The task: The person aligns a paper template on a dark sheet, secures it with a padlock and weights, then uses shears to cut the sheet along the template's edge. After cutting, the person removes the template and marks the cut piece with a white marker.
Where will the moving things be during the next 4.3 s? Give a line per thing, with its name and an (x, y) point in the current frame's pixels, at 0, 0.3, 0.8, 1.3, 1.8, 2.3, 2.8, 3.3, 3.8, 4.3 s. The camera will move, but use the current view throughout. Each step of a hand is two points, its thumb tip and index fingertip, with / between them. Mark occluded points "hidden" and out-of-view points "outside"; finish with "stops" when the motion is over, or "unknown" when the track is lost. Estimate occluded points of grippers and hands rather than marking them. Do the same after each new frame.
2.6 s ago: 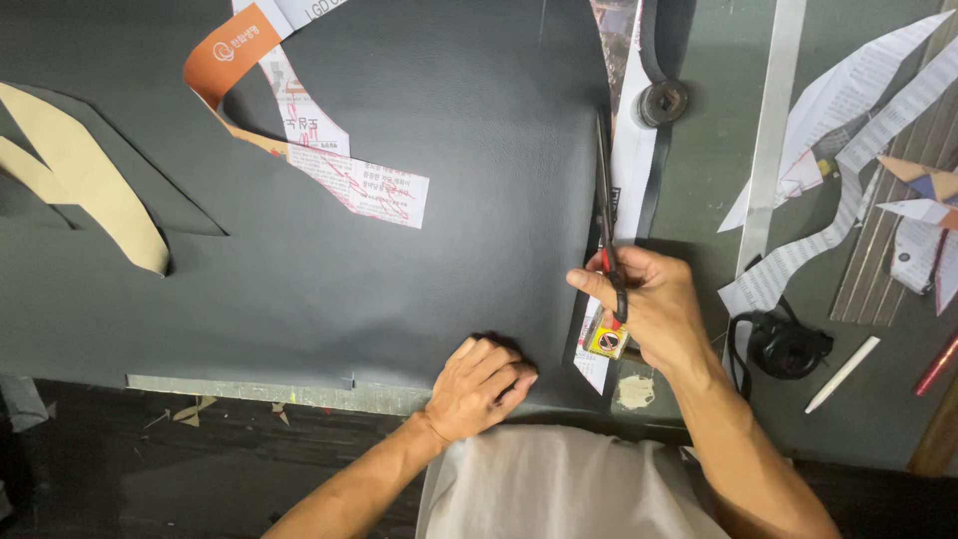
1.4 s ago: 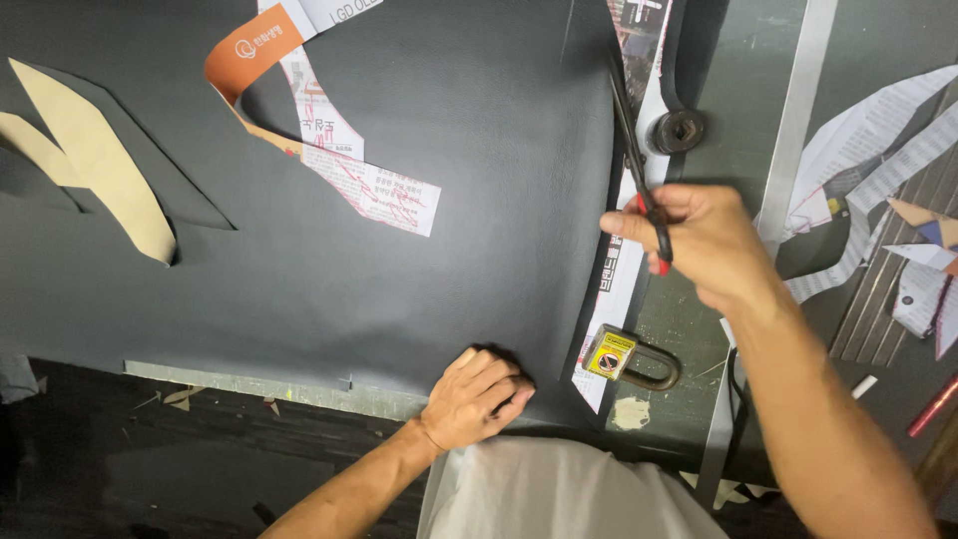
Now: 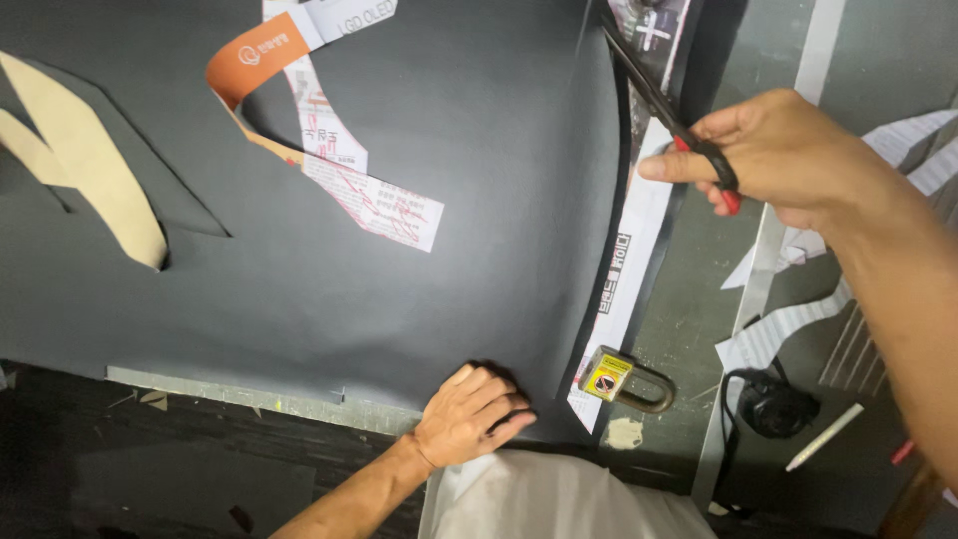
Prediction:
red and black handled shears: (669, 120) (663, 105) (696, 115) (583, 133) (549, 97) (549, 93) (556, 83) (564, 49) (593, 61) (753, 93)
large dark sheet with beige backing: (329, 255) (329, 255) (277, 232) (254, 210) (240, 203) (239, 204) (239, 201) (242, 205) (247, 203) (260, 218)
left hand: (527, 418)/(519, 404) (532, 428)/(518, 405) (454, 379)/(451, 378) (357, 324)/(338, 321) (353, 326)/(336, 324) (352, 326)/(335, 324) (354, 327)/(336, 324) (352, 330)/(336, 327) (370, 346)/(354, 344) (556, 204)/(523, 148)
right hand: (647, 171)/(672, 173) (646, 162)/(672, 159) (658, 186)/(679, 175) (558, 168)/(564, 183) (518, 118)/(530, 145) (520, 118)/(530, 138) (525, 113)/(536, 136) (531, 72)/(539, 98) (566, 108)/(586, 135) (746, 151)/(748, 157)

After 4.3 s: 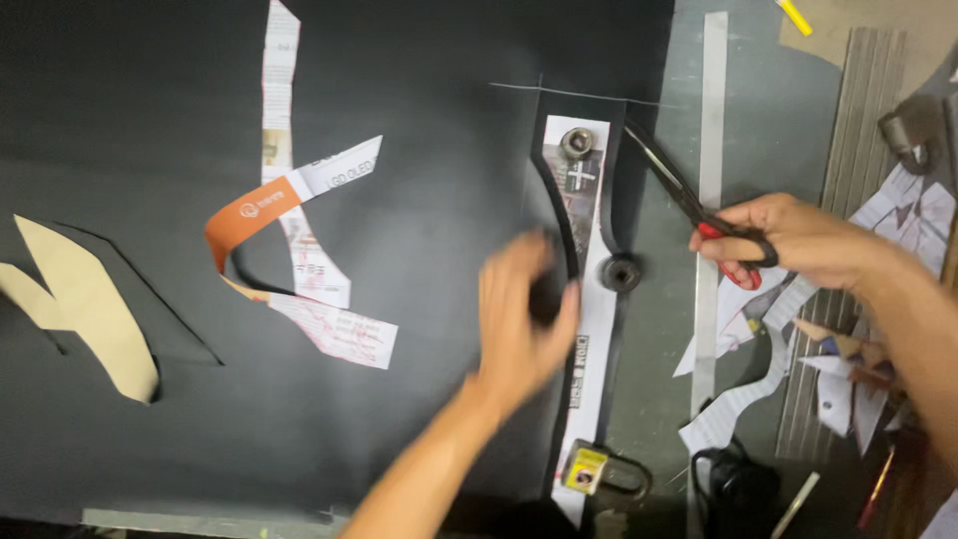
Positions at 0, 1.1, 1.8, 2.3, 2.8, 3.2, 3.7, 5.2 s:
red and black handled shears: (695, 210) (710, 120) (683, 123) (659, 118) (637, 113) (717, 124) (772, 185) (746, 227)
long newspaper template with a cross mark: (596, 307) (596, 307) (596, 307) (596, 307) (596, 307) (596, 307) (596, 307) (606, 339)
narrow curved dark sheet piece: (614, 314) (614, 314) (614, 314) (614, 314) (614, 314) (614, 314) (614, 314) (671, 432)
shiny metal socket weight: (578, 144) (578, 144) (578, 144) (578, 144) (578, 144) (578, 144) (689, 217) (673, 226)
white marker: (795, 506) (795, 506) (795, 506) (795, 506) (795, 506) (795, 506) (795, 506) (819, 524)
left hand: (573, 295)/(546, 255) (605, 165)/(576, 127) (609, 167)/(577, 132) (609, 167)/(577, 131) (606, 168)/(575, 132) (605, 173)/(585, 134) (684, 233)/(669, 181) (553, 457)/(545, 458)
right hand: (700, 249)/(701, 254) (764, 173)/(748, 139) (742, 171)/(733, 141) (705, 173)/(705, 141) (681, 165)/(682, 137) (736, 198)/(748, 131) (760, 271)/(791, 208) (774, 501)/(812, 482)

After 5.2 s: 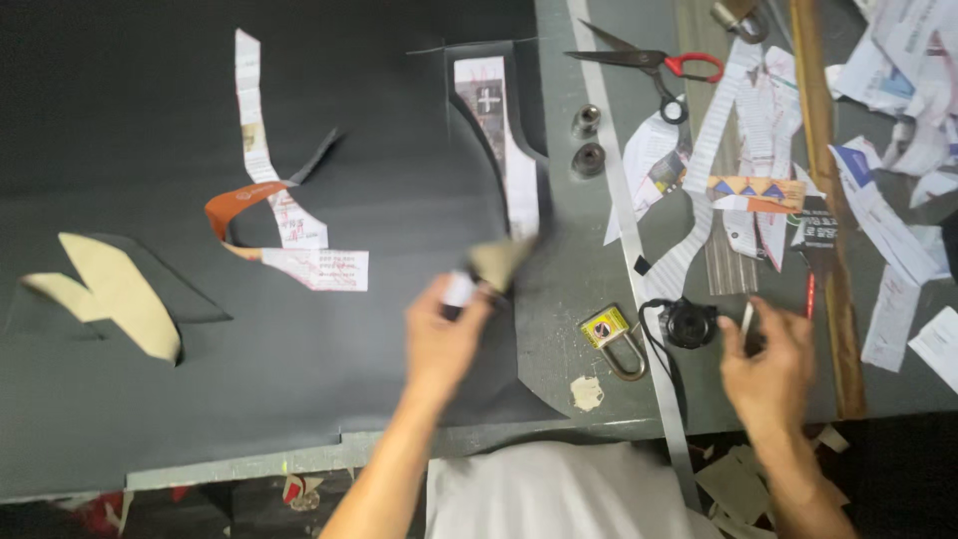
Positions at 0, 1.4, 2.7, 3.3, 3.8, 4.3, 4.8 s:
long newspaper template with a cross mark: (519, 187) (400, 185) stops
narrow curved dark sheet piece: (539, 195) (386, 227) (363, 212) stops
white marker: (747, 322) (588, 322) (382, 355) (446, 321) (367, 327) (402, 325) (413, 327)
left hand: (485, 294)/(479, 298) (381, 323)/(376, 291) (388, 355)/(385, 287) (392, 354)/(387, 282) stops
right hand: (716, 325)/(746, 298) (579, 335)/(580, 307) (392, 346)/(381, 328) (444, 325)/(449, 331) (386, 344)/(380, 320) (413, 343)/(405, 322) (422, 335)/(417, 315)

